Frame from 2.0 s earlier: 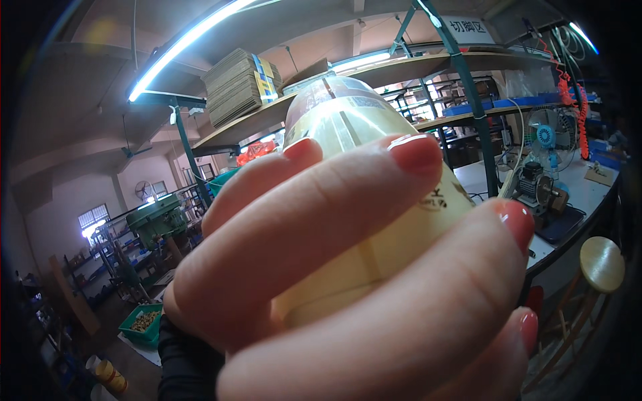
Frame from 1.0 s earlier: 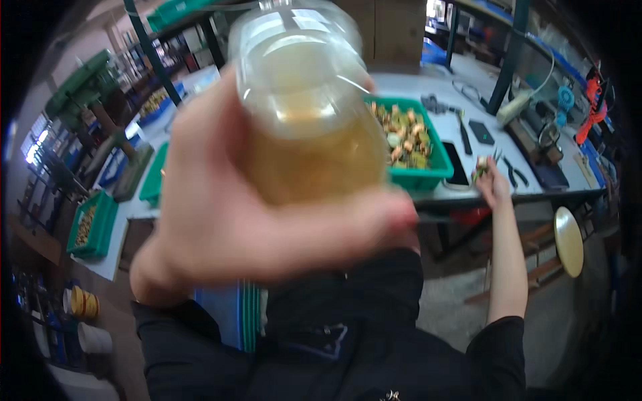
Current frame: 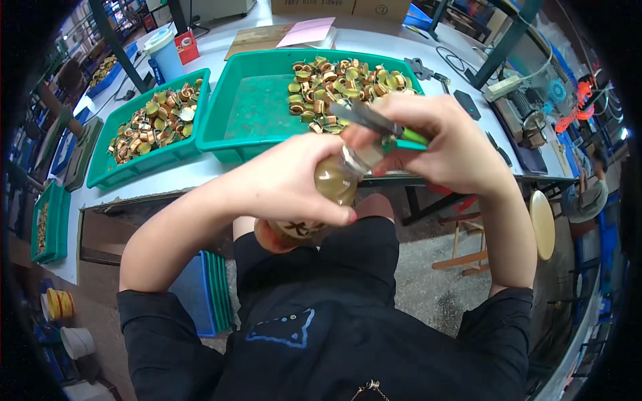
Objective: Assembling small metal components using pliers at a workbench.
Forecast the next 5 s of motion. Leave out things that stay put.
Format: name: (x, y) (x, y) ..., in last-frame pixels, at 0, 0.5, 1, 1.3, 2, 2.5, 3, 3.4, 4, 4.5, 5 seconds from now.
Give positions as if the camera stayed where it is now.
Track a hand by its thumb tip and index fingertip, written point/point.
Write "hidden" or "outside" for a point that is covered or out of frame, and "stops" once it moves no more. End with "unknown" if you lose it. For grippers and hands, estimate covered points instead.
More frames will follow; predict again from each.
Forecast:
plastic tea bottle: (313, 198) (313, 215) (315, 198) (283, 165) (204, 36) (202, 31) (211, 43) (206, 48) (199, 63) stops
white bottle cap: (369, 150) (359, 160) (350, 168) (362, 159) (202, 0) (193, 6) (208, 14) (201, 19) (209, 25) stops
green-handled pliers: (386, 124) (379, 139) (353, 137) (368, 121) (458, 236) (447, 193) (428, 180) (459, 229) (446, 203) (382, 129) (376, 80)
copper coil with yellow base: hidden hidden hidden hidden hidden hidden hidden hidden hidden (302, 71) (326, 68)
left hand: (346, 213)/(344, 176) (344, 191)/(353, 159) (333, 182)/(335, 159) (329, 136)/(332, 112) (227, 0)/(203, 2) outside/(206, 2) (242, 15)/(216, 19) (231, 32)/(216, 31) (316, 112)/(314, 101) (300, 74)/(299, 68) (332, 72)/(320, 65)
right hand: (380, 174)/(364, 137) (371, 158)/(365, 130) (348, 152)/(353, 144) (357, 138)/(361, 140) (458, 235)/(452, 232) (448, 192)/(443, 191) (434, 180)/(425, 178) (467, 226)/(452, 217) (457, 202)/(439, 194) (390, 130)/(373, 127) (382, 79)/(366, 85)

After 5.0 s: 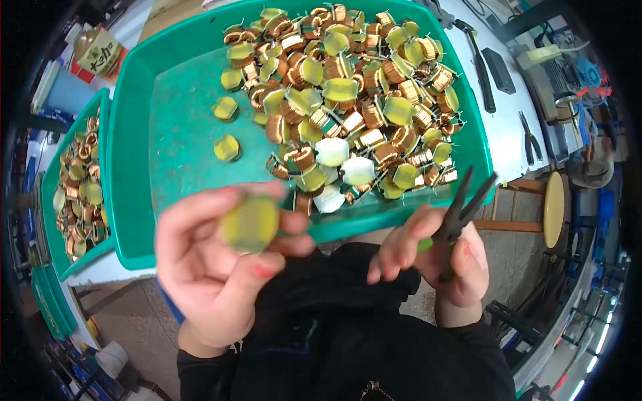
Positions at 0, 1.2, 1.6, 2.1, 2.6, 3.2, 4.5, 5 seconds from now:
green-handled pliers: (450, 229) (469, 346) (373, 313) (367, 310) (368, 305) (379, 302) (387, 307) (382, 311)
copper coil with yellow base: (250, 224) (307, 384) (333, 320) (341, 317) (346, 317) (360, 314) (358, 320) (363, 323)
left hand: (279, 270)/(225, 176) (323, 396)/(283, 364) (337, 338)/(322, 310) (341, 334)/(329, 315) (345, 336)/(333, 320) (359, 332)/(354, 310) (347, 326)/(358, 302) (355, 330)/(364, 307)
right hand: (472, 241)/(410, 242) (494, 335)/(431, 351) (363, 323)/(368, 309) (357, 315)/(368, 303) (357, 312)/(373, 301) (373, 308)/(389, 304) (377, 311)/(384, 302) (372, 315)/(382, 304)

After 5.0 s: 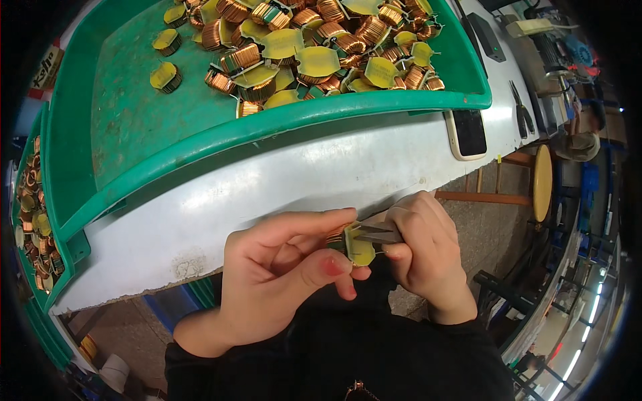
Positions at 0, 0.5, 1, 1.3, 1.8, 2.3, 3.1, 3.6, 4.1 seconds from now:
green-handled pliers: (386, 233) (384, 237) (349, 252) (388, 262) (345, 280) (343, 288) (356, 293) (332, 284) (347, 282)
copper coil with yellow base: (355, 247) (360, 253) (309, 272) (300, 271) (301, 288) (304, 297) (290, 305) (290, 304) (301, 306)
left hand: (340, 264)/(352, 209) (351, 276)/(360, 220) (322, 299)/(305, 252) (308, 306)/(295, 249) (307, 314)/(295, 262) (310, 321)/(302, 280) (296, 334)/(291, 282) (284, 328)/(302, 290) (294, 326)/(318, 294)
right hand: (369, 241)/(384, 220) (368, 249)/(386, 229) (330, 263)/(351, 248) (337, 277)/(346, 254) (325, 295)/(338, 267) (320, 298)/(337, 269) (341, 309)/(345, 280) (314, 294)/(331, 270) (327, 292)/(345, 267)

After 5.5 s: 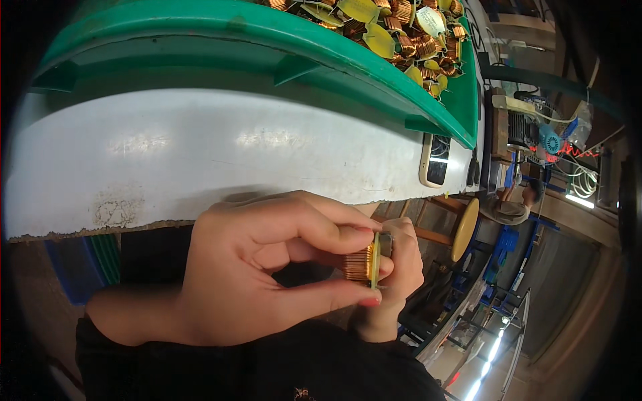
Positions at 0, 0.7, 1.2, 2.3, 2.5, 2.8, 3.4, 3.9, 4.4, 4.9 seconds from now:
green-handled pliers: (386, 245) (402, 247) (437, 245) (415, 277) (427, 272) (410, 274) (418, 242) (417, 271) (487, 248) (465, 242)
copper coil with yellow base: (362, 260) (396, 263) (402, 253) (411, 259) (406, 256) (400, 255) (409, 266) (435, 321) hidden hidden
left hand: (346, 305)/(360, 244) (381, 305)/(404, 249) (381, 297)/(405, 236) (395, 306)/(409, 249) (392, 304)/(407, 253) (384, 299)/(398, 249) (393, 311)/(406, 261) (401, 374)/(453, 304) unknown
right hand: (368, 249)/(369, 233) (391, 250)/(388, 234) (418, 254)/(406, 239) (407, 280)/(401, 258) (415, 276)/(403, 257) (404, 282)/(396, 260) (412, 254)/(402, 238) (404, 291)/(394, 273) (507, 274)/(446, 251) (461, 259)/(447, 241)

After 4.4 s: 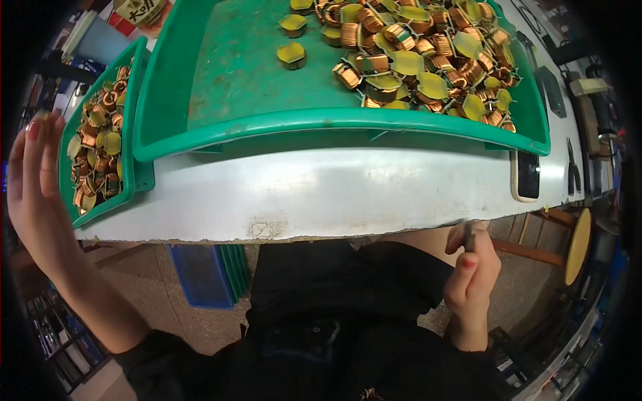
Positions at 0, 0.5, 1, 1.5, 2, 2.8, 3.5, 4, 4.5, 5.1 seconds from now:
green-handled pliers: (469, 238) (462, 236) (469, 231) (462, 234) (477, 263) (463, 268) (449, 243) (448, 243) (454, 237) (466, 240)
copper coil with yellow base: (42, 120) (149, 59) (269, 31) (311, 117) (368, 254) (383, 243) (399, 235) (400, 237) (410, 232) (416, 231)
copper coil with yellow base: (291, 55) (291, 55) (291, 55) outside (404, 276) (418, 264) (417, 265) (417, 267) (426, 258) (425, 265)
left hand: (44, 139)/(54, 113) (137, 31)/(180, 22) (308, 45)/(298, 18) outside (399, 312)/(410, 212) (410, 281)/(423, 218) (422, 273)/(422, 227) (424, 273)/(423, 231) (434, 259)/(430, 210) (441, 250)/(433, 216)
right hand: (471, 250)/(452, 242) (453, 245)/(454, 236) (460, 241)/(466, 229) (456, 242)/(462, 231) (448, 278)/(443, 260) (447, 281)/(439, 261) (441, 253)/(447, 241) (439, 252)/(446, 243) (445, 241)/(454, 236) (457, 244)/(456, 235)

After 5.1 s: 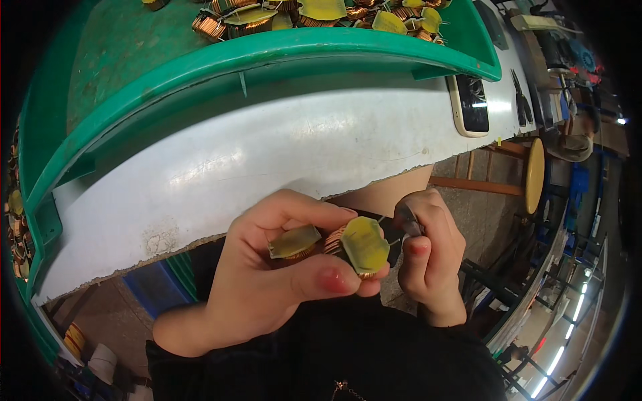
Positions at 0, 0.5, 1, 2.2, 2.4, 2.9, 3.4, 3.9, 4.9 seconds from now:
green-handled pliers: (410, 223) (392, 250) (386, 247) (412, 251) (403, 251) (439, 259) (405, 232) (393, 242) (402, 235)
copper coil with yellow base: (295, 246) (300, 258) (288, 264) (322, 252) (316, 253) (314, 260) (302, 260) (302, 257) (310, 262)
copper coil with yellow base: (360, 246) (368, 267) (351, 269) (383, 251) (377, 250) (377, 257) (359, 263) (361, 274) (369, 260)
left hand: (354, 281)/(332, 202) (354, 289)/(350, 220) (349, 301)/(333, 238) (371, 283)/(367, 242) (368, 283)/(363, 244) (368, 288)/(364, 247) (345, 268)/(356, 223) (340, 269)/(365, 237) (369, 296)/(359, 229)
right hand: (396, 234)/(393, 215) (375, 252)/(380, 226) (364, 257)/(377, 236) (395, 265)/(401, 235) (387, 263)/(398, 235) (394, 270)/(400, 239) (390, 243)/(396, 222) (375, 249)/(385, 223) (383, 244)/(394, 225)

